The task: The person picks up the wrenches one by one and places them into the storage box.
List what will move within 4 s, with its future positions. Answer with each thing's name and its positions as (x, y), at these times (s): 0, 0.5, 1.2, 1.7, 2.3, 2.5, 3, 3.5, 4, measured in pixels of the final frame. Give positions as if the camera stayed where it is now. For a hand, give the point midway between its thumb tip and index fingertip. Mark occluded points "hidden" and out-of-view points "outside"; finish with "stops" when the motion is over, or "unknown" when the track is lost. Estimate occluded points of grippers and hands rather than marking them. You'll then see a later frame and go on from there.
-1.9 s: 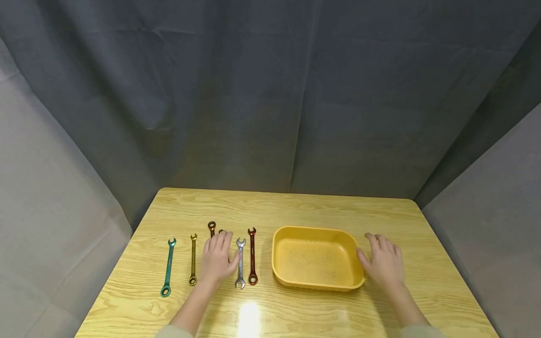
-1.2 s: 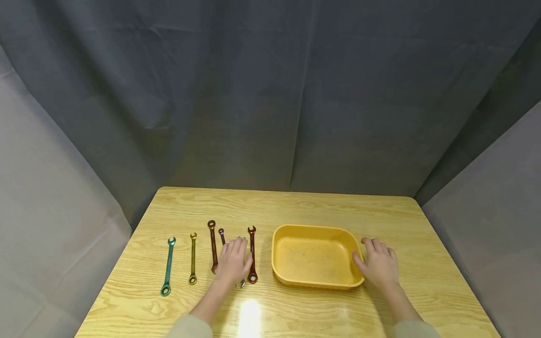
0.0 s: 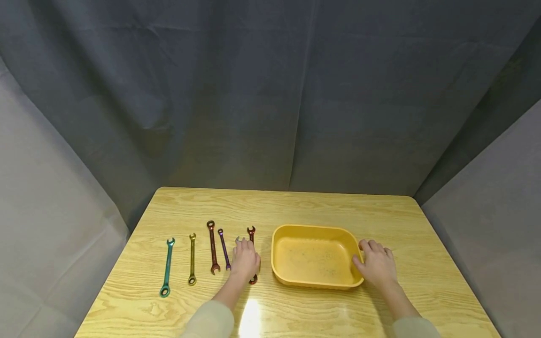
red combination wrench: (252, 254) (252, 254) (252, 255) (253, 255) (253, 256) (253, 255) (253, 253) (252, 248) (253, 241)
left hand: (262, 246) (261, 246) (263, 247) (263, 247) (264, 248) (263, 247) (264, 244) (263, 239) (265, 234)

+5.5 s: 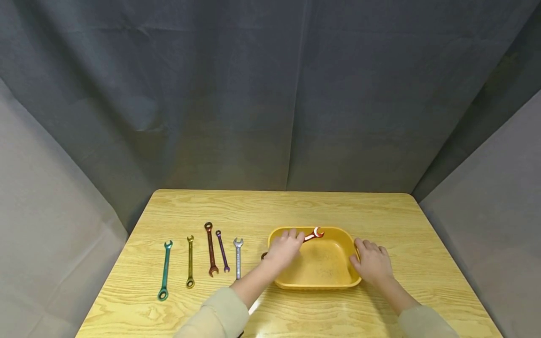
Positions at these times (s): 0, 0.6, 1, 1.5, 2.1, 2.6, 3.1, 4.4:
red combination wrench: (292, 245) (307, 252) (310, 255) (309, 262) (309, 271) (309, 275) stops
left hand: (306, 242) (319, 247) (322, 250) (322, 259) (320, 272) (320, 276) stops

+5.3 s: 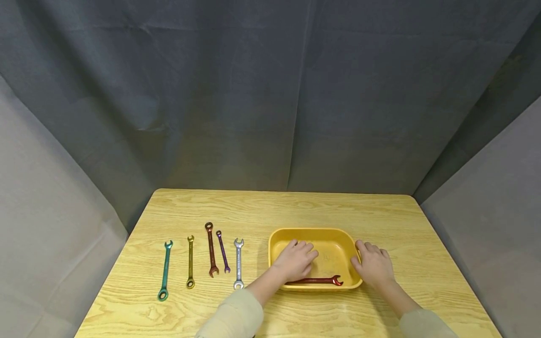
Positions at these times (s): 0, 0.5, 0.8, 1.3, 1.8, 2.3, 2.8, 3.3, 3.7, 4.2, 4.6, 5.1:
left hand: (320, 256) (311, 247) (302, 242) (288, 237) (273, 236) (259, 240) (252, 245) (251, 245) (251, 247) stops

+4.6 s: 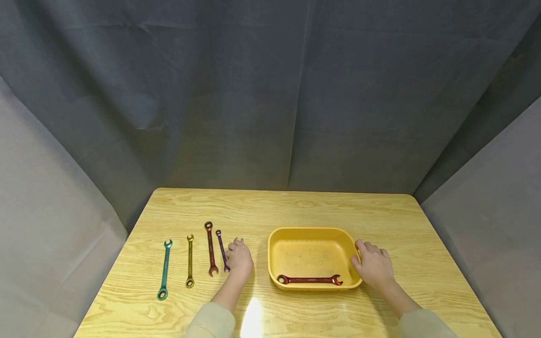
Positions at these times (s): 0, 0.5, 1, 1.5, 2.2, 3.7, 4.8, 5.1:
silver open-end wrench: (238, 262) (239, 262) (240, 261) (242, 257) (246, 251) (281, 245) (297, 250) (301, 252)
left hand: (249, 250) (250, 251) (251, 250) (255, 246) (262, 237) (297, 237) (315, 244) (318, 248)

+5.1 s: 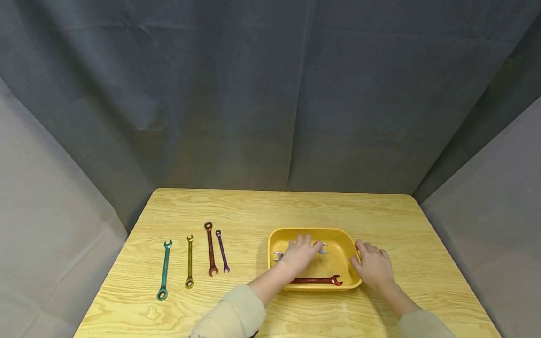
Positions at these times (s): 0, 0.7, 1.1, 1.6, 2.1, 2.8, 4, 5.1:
silver open-end wrench: (301, 253) (304, 259) (305, 262) (304, 266) (302, 269) stops
left hand: (318, 248) (324, 255) (324, 258) (322, 261) (323, 266) (321, 269) (320, 270) (313, 254)

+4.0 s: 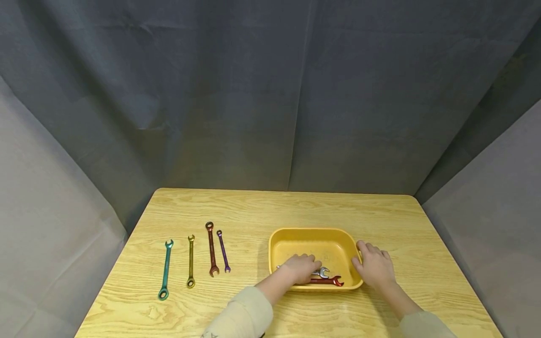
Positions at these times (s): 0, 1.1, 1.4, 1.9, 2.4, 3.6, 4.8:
left hand: (321, 271) (314, 254) (308, 248) (292, 238) (279, 231) (249, 233) (235, 236)

